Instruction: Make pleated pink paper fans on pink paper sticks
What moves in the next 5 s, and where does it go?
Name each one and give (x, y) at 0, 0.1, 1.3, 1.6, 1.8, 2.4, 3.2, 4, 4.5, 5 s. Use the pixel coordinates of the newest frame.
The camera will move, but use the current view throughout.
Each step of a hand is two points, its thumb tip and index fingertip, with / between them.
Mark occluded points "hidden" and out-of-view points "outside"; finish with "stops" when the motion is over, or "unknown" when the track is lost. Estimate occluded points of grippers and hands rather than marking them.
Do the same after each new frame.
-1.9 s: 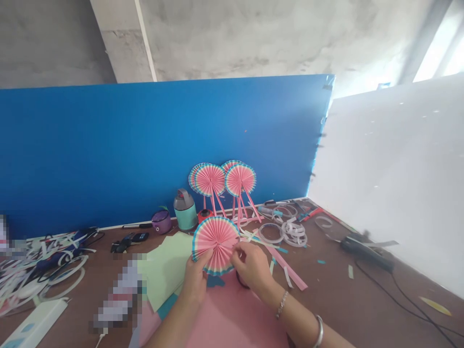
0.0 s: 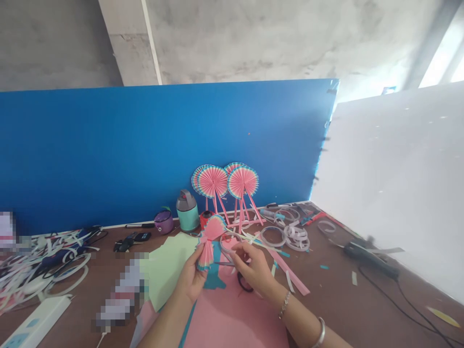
pleated pink paper fan with teal rim: (211, 241) (213, 242) (207, 243) (200, 248) (197, 251) (199, 249) (179, 246) stops
pink paper sheet: (232, 319) (232, 319) (232, 319) (232, 319) (228, 323) (223, 317) (233, 310) (236, 305) (235, 304) (228, 307)
black-handled scissors: (239, 275) (239, 275) (239, 275) (239, 275) (239, 275) (239, 275) (231, 264) hidden hidden (254, 245)
left hand: (205, 246)/(207, 243) (207, 247)/(209, 244) (201, 243)/(195, 239) unknown
right hand: (233, 253)/(232, 254) (232, 251)/(235, 250) (248, 250)/(241, 248) (233, 294)/(229, 290) (234, 307)/(225, 292) (234, 289)/(229, 289) (244, 259)/(245, 257) (257, 249)/(254, 252) (252, 261)/(247, 263) (234, 270)/(228, 265)

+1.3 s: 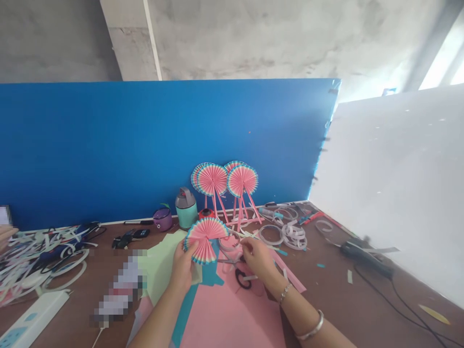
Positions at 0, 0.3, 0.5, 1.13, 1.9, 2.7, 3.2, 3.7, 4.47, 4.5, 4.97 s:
pleated pink paper fan with teal rim: (206, 240) (200, 245) (196, 248) (198, 246) (179, 243) stops
pink paper sheet: (231, 317) (231, 317) (225, 318) (220, 313) (230, 305) (234, 301) (233, 300) (226, 303) (224, 270) (224, 270) (225, 263)
teal paper sheet: (196, 290) (196, 290) (196, 290) (196, 290) (196, 290) (196, 290) (196, 290) (196, 290) (196, 290) (196, 290) (208, 291)
black-handled scissors: (239, 271) (239, 271) (239, 271) (239, 271) (231, 261) hidden hidden (255, 243) stops
right hand: (246, 248)/(239, 246) (231, 291)/(227, 287) (232, 303)/(223, 289) (232, 285)/(227, 286) (242, 257)/(243, 255) (255, 246)/(252, 249) (250, 259)/(245, 260) (232, 267)/(227, 262) (225, 300)/(224, 253) (225, 298)/(224, 253) (233, 259)/(227, 251)

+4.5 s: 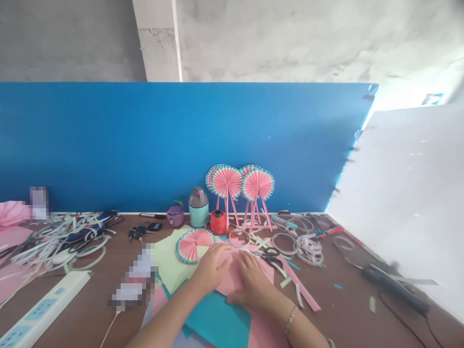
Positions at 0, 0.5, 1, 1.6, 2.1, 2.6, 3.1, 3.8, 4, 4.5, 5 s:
pleated pink paper fan with teal rim: (196, 245) (196, 245) (196, 245) (196, 245) (196, 245) (196, 245) (196, 245) (196, 245) (189, 240) (186, 247) (186, 247)
pink paper sheet: (233, 276) (235, 269) (243, 272) (239, 268) (267, 225) (232, 272) (226, 257) (228, 257) (230, 253) (230, 246) (230, 248)
teal paper sheet: (216, 317) (220, 297) (209, 287) (220, 295) (221, 318) stops
left hand: (228, 262)/(232, 249) (233, 302)/(232, 269) (219, 259)/(222, 271) (223, 269)/(232, 271) (228, 294)/(234, 277) (198, 240)/(210, 237) (208, 254)/(192, 237) (208, 255)/(201, 243) (210, 259)/(200, 236) (223, 286)/(223, 297) (216, 293)/(217, 299)
right hand: (232, 304)/(233, 258) (243, 266)/(237, 257) outside/(237, 295) (251, 317)/(237, 311) unknown

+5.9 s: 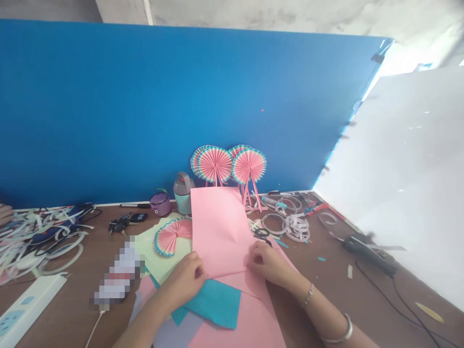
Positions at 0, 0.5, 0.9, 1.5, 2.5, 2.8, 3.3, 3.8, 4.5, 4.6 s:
left hand: (202, 273)/(200, 280) (199, 272)/(200, 280) (207, 280)/(232, 275) (201, 281)/(208, 282) (198, 273)/(198, 283) (197, 274)/(199, 284) (194, 278)/(217, 260) (203, 279)/(219, 278) (194, 283)/(206, 287) (198, 284)/(207, 287)
right hand: (253, 263)/(260, 267) (254, 263)/(259, 267) (254, 263)/(258, 267) (252, 262)/(257, 267) (253, 264)/(260, 270) (253, 263)/(260, 270) (255, 264)/(260, 268) (255, 269)/(248, 273) (255, 273)/(250, 275) (251, 271)/(249, 276)

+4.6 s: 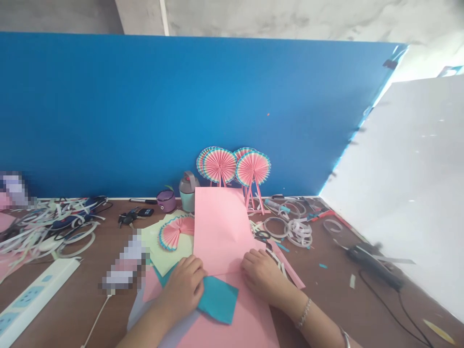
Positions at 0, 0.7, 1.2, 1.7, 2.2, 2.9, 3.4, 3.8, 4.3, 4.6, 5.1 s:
left hand: (198, 279)/(206, 283) (205, 272)/(207, 281) (204, 269)/(206, 277) (201, 268)/(200, 274) (205, 273)/(228, 270) (201, 273)/(221, 270) (201, 274)/(221, 270) (202, 272)/(220, 268) (188, 273)/(209, 273) (184, 270)/(198, 276) (213, 271)/(215, 278)
right hand: (249, 272)/(248, 277) (245, 268)/(244, 275) (245, 262)/(246, 272) (244, 260)/(250, 270) (244, 262)/(251, 268) (252, 258)/(259, 267) (259, 256)/(263, 257) (233, 278)/(229, 280) stops

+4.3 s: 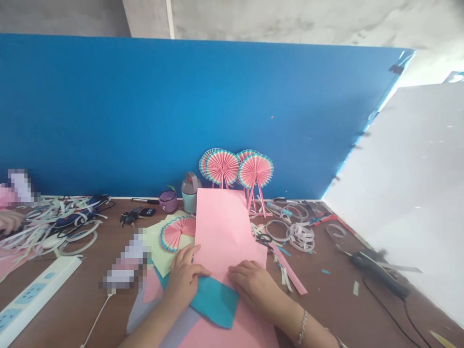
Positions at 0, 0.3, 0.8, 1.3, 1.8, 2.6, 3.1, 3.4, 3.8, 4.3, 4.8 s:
left hand: (189, 275)/(209, 275) (184, 272)/(198, 278) (214, 273)/(215, 280) (208, 275)/(211, 283) (209, 279)/(213, 286) (210, 272)/(213, 280) (210, 271)/(213, 278) (211, 275)/(225, 273) (212, 279)/(221, 277) (207, 285)/(223, 275) (213, 285)/(225, 276)
right hand: (235, 281)/(228, 282) (236, 280)/(229, 283) (235, 280)/(230, 284) (235, 279)/(234, 285) (237, 277)/(237, 284) (238, 271)/(237, 277) (241, 268)/(240, 276) (244, 269)/(240, 275) (245, 271)/(241, 276) (250, 270)/(242, 270) (254, 271)/(247, 273)

